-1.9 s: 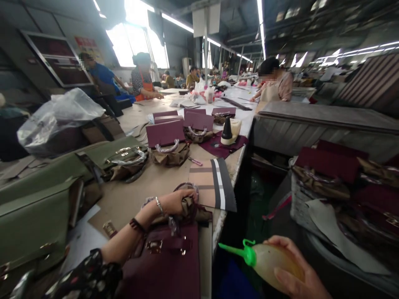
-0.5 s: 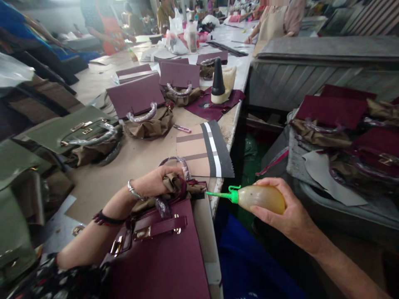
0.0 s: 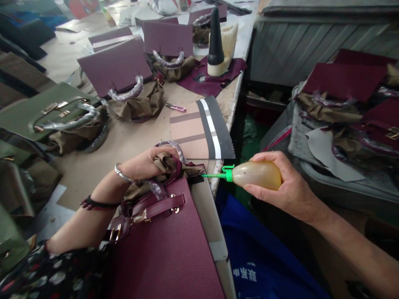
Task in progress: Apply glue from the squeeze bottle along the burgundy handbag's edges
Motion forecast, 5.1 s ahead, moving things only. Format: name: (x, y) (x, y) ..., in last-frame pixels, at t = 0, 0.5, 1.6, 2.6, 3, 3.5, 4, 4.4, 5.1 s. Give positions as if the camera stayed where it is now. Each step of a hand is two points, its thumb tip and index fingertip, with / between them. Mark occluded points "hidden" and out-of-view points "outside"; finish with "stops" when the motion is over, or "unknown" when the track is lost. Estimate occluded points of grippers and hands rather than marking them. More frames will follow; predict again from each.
glue squeeze bottle with green nozzle: (254, 175) (252, 169) (250, 172) (251, 192) (255, 182) (260, 180) (251, 207) (249, 182) (241, 189)
burgundy handbag with brown lining: (161, 231) (159, 232) (155, 227) (153, 231) (147, 237) (141, 246) (122, 253) (116, 240) (114, 243)
left hand: (176, 170)/(176, 168) (176, 173)/(178, 169) (178, 174)/(182, 167) (179, 175)/(184, 169) (174, 175)/(182, 169) (172, 180)/(181, 173) (155, 169)/(164, 165) (123, 155)/(148, 152) (115, 158)/(149, 154)
right hand: (247, 185)/(255, 163) (244, 180)/(248, 160) (244, 182)/(245, 164) (246, 203)/(245, 184) (247, 192)/(249, 173) (253, 191)/(255, 170) (248, 220)/(246, 198) (243, 193)/(247, 171) (234, 198)/(239, 178)

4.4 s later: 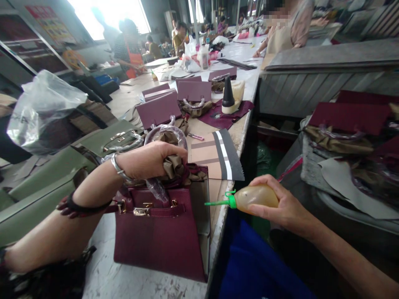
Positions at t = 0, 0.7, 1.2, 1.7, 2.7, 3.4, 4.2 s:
glue squeeze bottle with green nozzle: (254, 199) (248, 205) (247, 203) (246, 208) (243, 186) (243, 186) (240, 204)
burgundy handbag with brown lining: (160, 224) (158, 226) (156, 205) (156, 213) (152, 194) (145, 212) (144, 221)
left hand: (169, 169)/(182, 169) (164, 171)/(183, 170) (162, 162)/(173, 165) (157, 165)/(176, 167) (153, 186)/(169, 193) (134, 226)/(168, 215) (128, 263)/(159, 219)
right hand: (249, 207)/(252, 190) (241, 211)/(246, 196) (240, 209)/(246, 196) (240, 215)/(245, 198) (235, 189)/(244, 178) (235, 192)/(243, 179) (232, 210)/(238, 197)

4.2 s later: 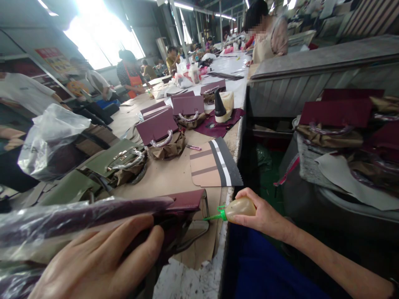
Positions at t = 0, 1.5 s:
glue squeeze bottle with green nozzle: (240, 209) (247, 200)
burgundy handbag with brown lining: (147, 233) (144, 202)
left hand: (134, 271)/(160, 229) (129, 208)/(149, 196)
right hand: (233, 216)/(238, 202) (240, 202)/(245, 191)

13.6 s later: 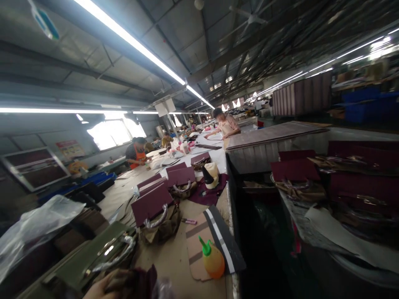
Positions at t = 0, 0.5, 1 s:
burgundy handbag with brown lining: (137, 287) outside outside
left hand: (134, 279)/(140, 270) outside/(116, 290) outside/(95, 288)

